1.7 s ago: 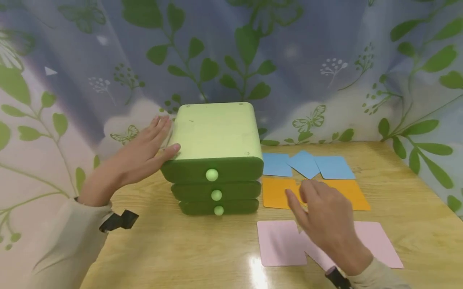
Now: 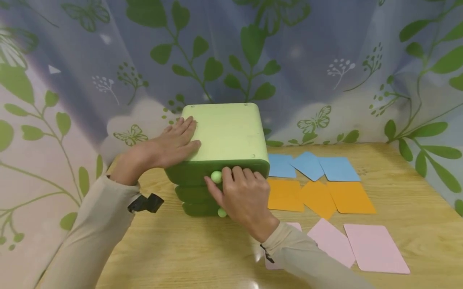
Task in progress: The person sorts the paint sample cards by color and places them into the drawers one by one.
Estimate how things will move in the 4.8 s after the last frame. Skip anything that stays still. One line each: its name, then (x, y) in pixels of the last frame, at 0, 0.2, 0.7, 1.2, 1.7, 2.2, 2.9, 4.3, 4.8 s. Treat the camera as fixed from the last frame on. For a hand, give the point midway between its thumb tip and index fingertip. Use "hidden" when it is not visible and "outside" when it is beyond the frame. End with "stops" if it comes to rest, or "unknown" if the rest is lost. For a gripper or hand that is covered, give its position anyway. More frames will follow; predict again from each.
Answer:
green top drawer: (216, 170) (216, 170) (215, 172) (215, 184) (215, 196) (214, 203) stops
right hand: (221, 179) (221, 179) (221, 182) (221, 200) (220, 223) (219, 242) (239, 253) (334, 171) (340, 172)

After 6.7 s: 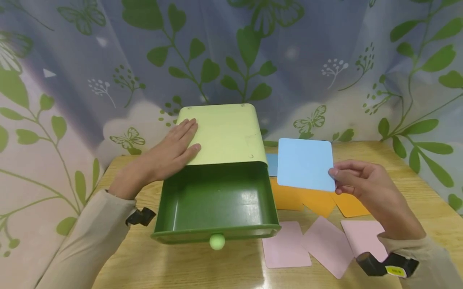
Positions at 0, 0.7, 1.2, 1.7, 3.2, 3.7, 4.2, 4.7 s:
blue paint sample card: (305, 164) (273, 192) (247, 195) (232, 197) (218, 207) stops
right hand: (324, 172) (301, 196) (271, 196) (253, 198) (305, 172) (306, 164) (308, 164) (307, 169)

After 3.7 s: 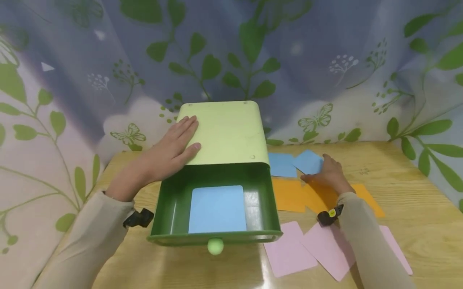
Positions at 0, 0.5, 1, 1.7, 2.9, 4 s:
blue paint sample card: (308, 163) (309, 165) (307, 168) (306, 172) (285, 199) (231, 207)
right hand: (310, 164) (312, 164) (311, 170) (309, 173) (288, 199) (277, 163)

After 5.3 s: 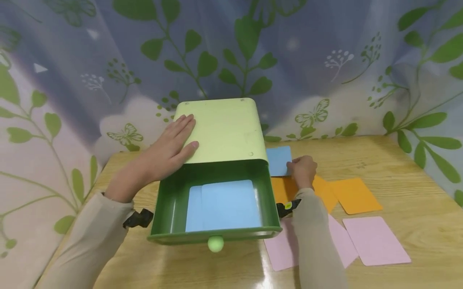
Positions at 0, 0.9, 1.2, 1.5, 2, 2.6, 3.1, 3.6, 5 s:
blue paint sample card: (279, 161) (294, 160) (302, 161) (303, 164) (296, 177) (296, 189) (278, 192) (244, 194) (228, 206)
right hand: (287, 164) (307, 166) (318, 168) (322, 173) (319, 184) (323, 193) (305, 194) (270, 190) (268, 212)

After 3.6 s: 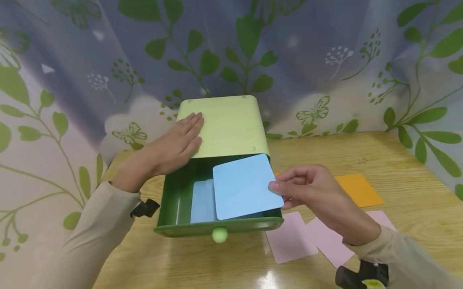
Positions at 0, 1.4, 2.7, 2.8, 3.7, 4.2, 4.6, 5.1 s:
green top drawer: (218, 198) (218, 198) (218, 189) (216, 186) (219, 166) stops
blue paint sample card: (199, 201) (199, 201) (200, 179) (199, 172) hidden hidden hidden hidden
blue paint sample card: (247, 187) (232, 199) (232, 175) (231, 169) hidden hidden hidden hidden
right hand: (271, 183) (270, 204) (229, 207) (227, 200) (225, 189) stops

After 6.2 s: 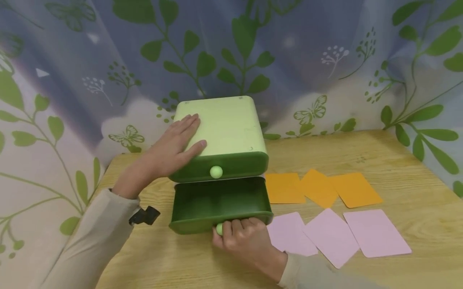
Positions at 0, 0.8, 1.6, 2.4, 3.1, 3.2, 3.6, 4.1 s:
orange paint sample card: (355, 189) (355, 189) (355, 189) (352, 186) (348, 181) (347, 180) (327, 179) (300, 189)
right hand: (227, 227) (228, 251) (300, 230) (353, 194) unknown

